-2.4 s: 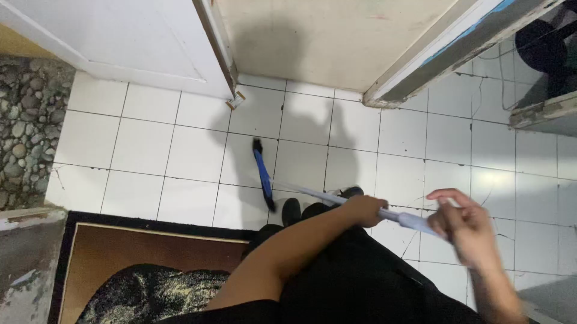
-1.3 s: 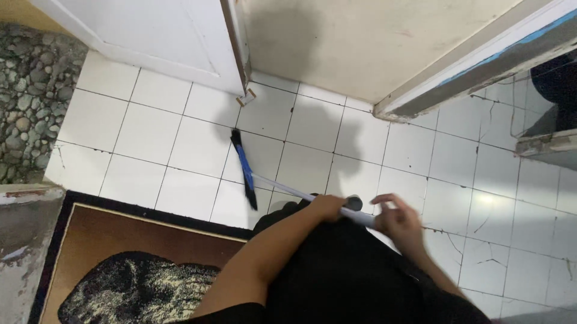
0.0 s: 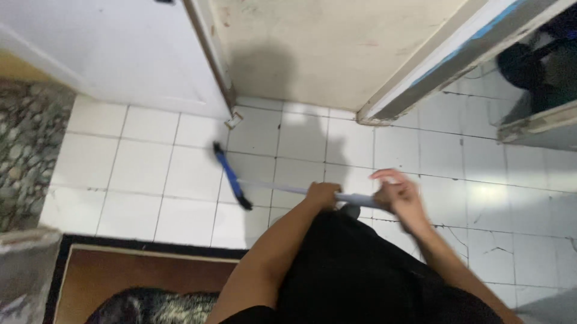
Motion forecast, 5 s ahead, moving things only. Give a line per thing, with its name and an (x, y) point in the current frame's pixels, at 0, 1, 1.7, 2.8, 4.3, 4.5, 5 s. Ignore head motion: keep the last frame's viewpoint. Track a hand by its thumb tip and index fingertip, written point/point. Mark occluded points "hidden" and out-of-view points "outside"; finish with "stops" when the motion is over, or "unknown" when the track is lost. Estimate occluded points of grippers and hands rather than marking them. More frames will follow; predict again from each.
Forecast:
broom with blue head and gray handle: (288, 189) (259, 207) (268, 204) (276, 200) (270, 219) (292, 221) (315, 235)
left hand: (337, 203)/(340, 196) (307, 210)/(308, 207) (324, 217)/(329, 208) (330, 212)/(329, 206) (325, 228)/(332, 225) (343, 244)/(337, 231) (364, 261)/(362, 251)
right hand: (381, 184)/(372, 180) (339, 190)/(335, 194) (367, 201)/(364, 212) (360, 196)/(357, 194) (362, 217)/(358, 218) (365, 228)/(362, 226) (406, 258)/(401, 255)

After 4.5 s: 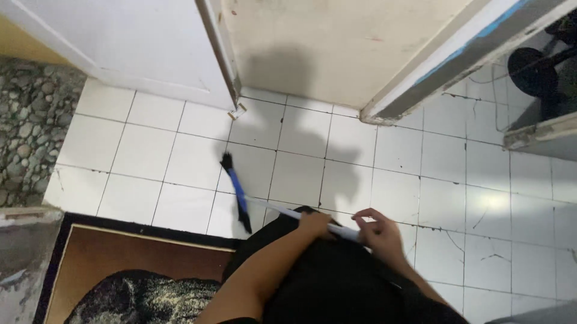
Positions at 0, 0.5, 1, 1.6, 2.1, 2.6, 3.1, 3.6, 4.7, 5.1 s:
broom with blue head and gray handle: (287, 212) (308, 226) (308, 239) (292, 242) (281, 241) (284, 244) (224, 239) (199, 238) (198, 225) (193, 231)
left hand: (336, 239)/(331, 226) (356, 257)/(355, 247) (346, 262)/(352, 258) (329, 264)/(334, 256) (318, 261)/(321, 251) (328, 271)/(331, 264) (270, 270)/(278, 267) (244, 280)/(256, 270) (242, 265)/(253, 251) (245, 272)/(252, 260)
right hand: (358, 221)/(355, 220) (397, 254)/(393, 250) (386, 263)/(379, 258) (369, 264)/(365, 262) (354, 267)/(351, 262) (363, 272)/(359, 268) (289, 277)/(288, 271) (254, 282)/(255, 274) (253, 267)/(252, 261) (247, 272)/(247, 265)

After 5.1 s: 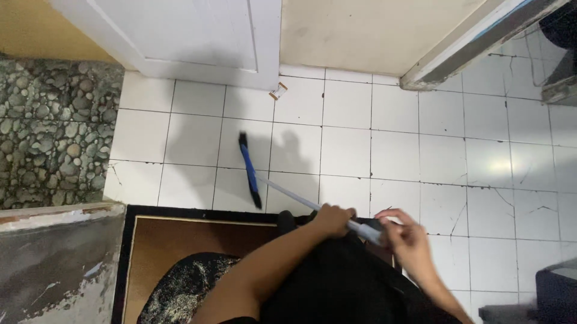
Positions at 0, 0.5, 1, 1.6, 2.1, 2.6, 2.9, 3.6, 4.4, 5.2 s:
broom with blue head and gray handle: (299, 199) (303, 195) (324, 182) (354, 141) (382, 107) (365, 111) (396, 109) (342, 127) (315, 120) (282, 144)
left hand: (351, 232)/(353, 221) (349, 224)/(353, 213) (368, 204)/(368, 197) (395, 159)/(393, 155) (443, 126)/(441, 122) (395, 131)/(400, 126) (433, 125)/(435, 123) (371, 147)/(375, 141) (346, 135)/(347, 131) (330, 165)/(333, 158)
right hand: (381, 223)/(375, 218) (383, 217)/(376, 213) (406, 189)/(396, 185) (437, 122)/(427, 124) (504, 76)/(494, 77) (449, 91)/(441, 91) (482, 78)/(477, 79) (411, 111)/(405, 111) (385, 99)/(380, 98) (354, 132)/(350, 130)

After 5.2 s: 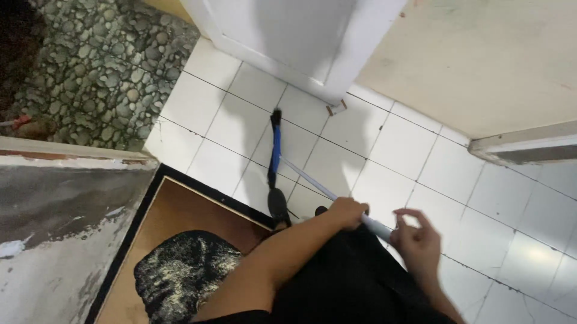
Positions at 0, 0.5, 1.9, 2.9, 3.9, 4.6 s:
broom with blue head and gray handle: (320, 187) (288, 181) (258, 162) (250, 154) (271, 152) (277, 118)
left hand: (359, 222)/(365, 216) (333, 223)/(344, 215) (302, 199)/(307, 193) (292, 195)/(297, 188) (312, 189)/(317, 187) (326, 151)/(332, 143)
right hand: (399, 222)/(396, 216) (365, 219)/(365, 213) (322, 199)/(322, 196) (308, 188)/(308, 184) (329, 184)/(329, 180) (350, 125)/(348, 123)

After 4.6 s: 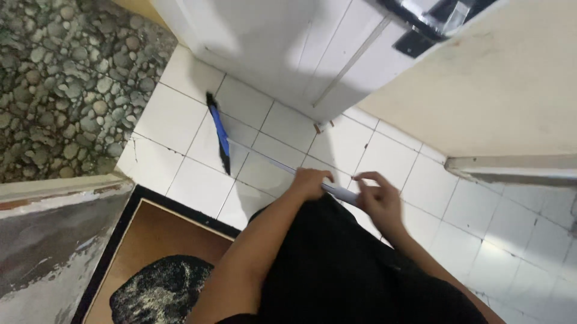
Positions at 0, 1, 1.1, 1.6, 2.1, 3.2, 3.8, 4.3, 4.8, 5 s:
broom with blue head and gray handle: (278, 163) (288, 136) (287, 137) (280, 145) (272, 150) (224, 148) (184, 149) (181, 152) (173, 148) (170, 146)
left hand: (325, 192)/(332, 183) (326, 166)/(330, 161) (325, 165)/(329, 157) (316, 165)/(324, 159) (315, 169)/(323, 161) (276, 185)/(280, 179) (232, 183)/(242, 177) (226, 185)/(237, 179) (220, 183)/(230, 174) (224, 182)/(234, 175)
right hand: (359, 184)/(356, 180) (359, 153)/(355, 149) (360, 151)/(355, 148) (354, 150)/(348, 147) (349, 153)/(345, 152) (291, 179)/(287, 176) (245, 173)/(244, 170) (235, 177)/(235, 173) (227, 172)/(227, 168) (228, 174)/(228, 170)

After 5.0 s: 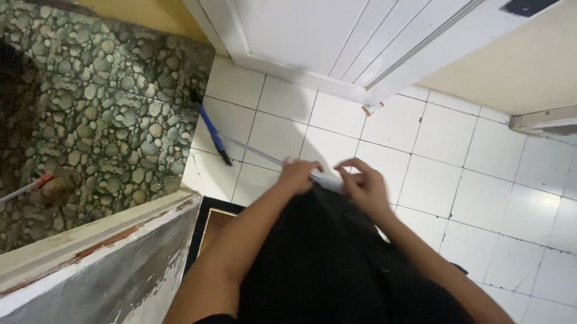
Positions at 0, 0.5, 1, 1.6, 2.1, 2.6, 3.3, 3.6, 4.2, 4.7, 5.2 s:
broom with blue head and gray handle: (265, 156) (260, 157) (312, 162) (406, 190) (487, 224) (567, 276) outside outside outside outside outside
left hand: (312, 182)/(319, 173) (306, 182)/(312, 174) (365, 196)/(374, 188) (437, 235)/(442, 231) (496, 269)/(505, 268) outside/(563, 320) (538, 241)/(542, 243) outside outside outside outside
right hand: (342, 173)/(337, 169) (336, 167)/(333, 161) (435, 194)/(423, 183) (559, 250)/(540, 239) outside outside outside outside outside outside outside

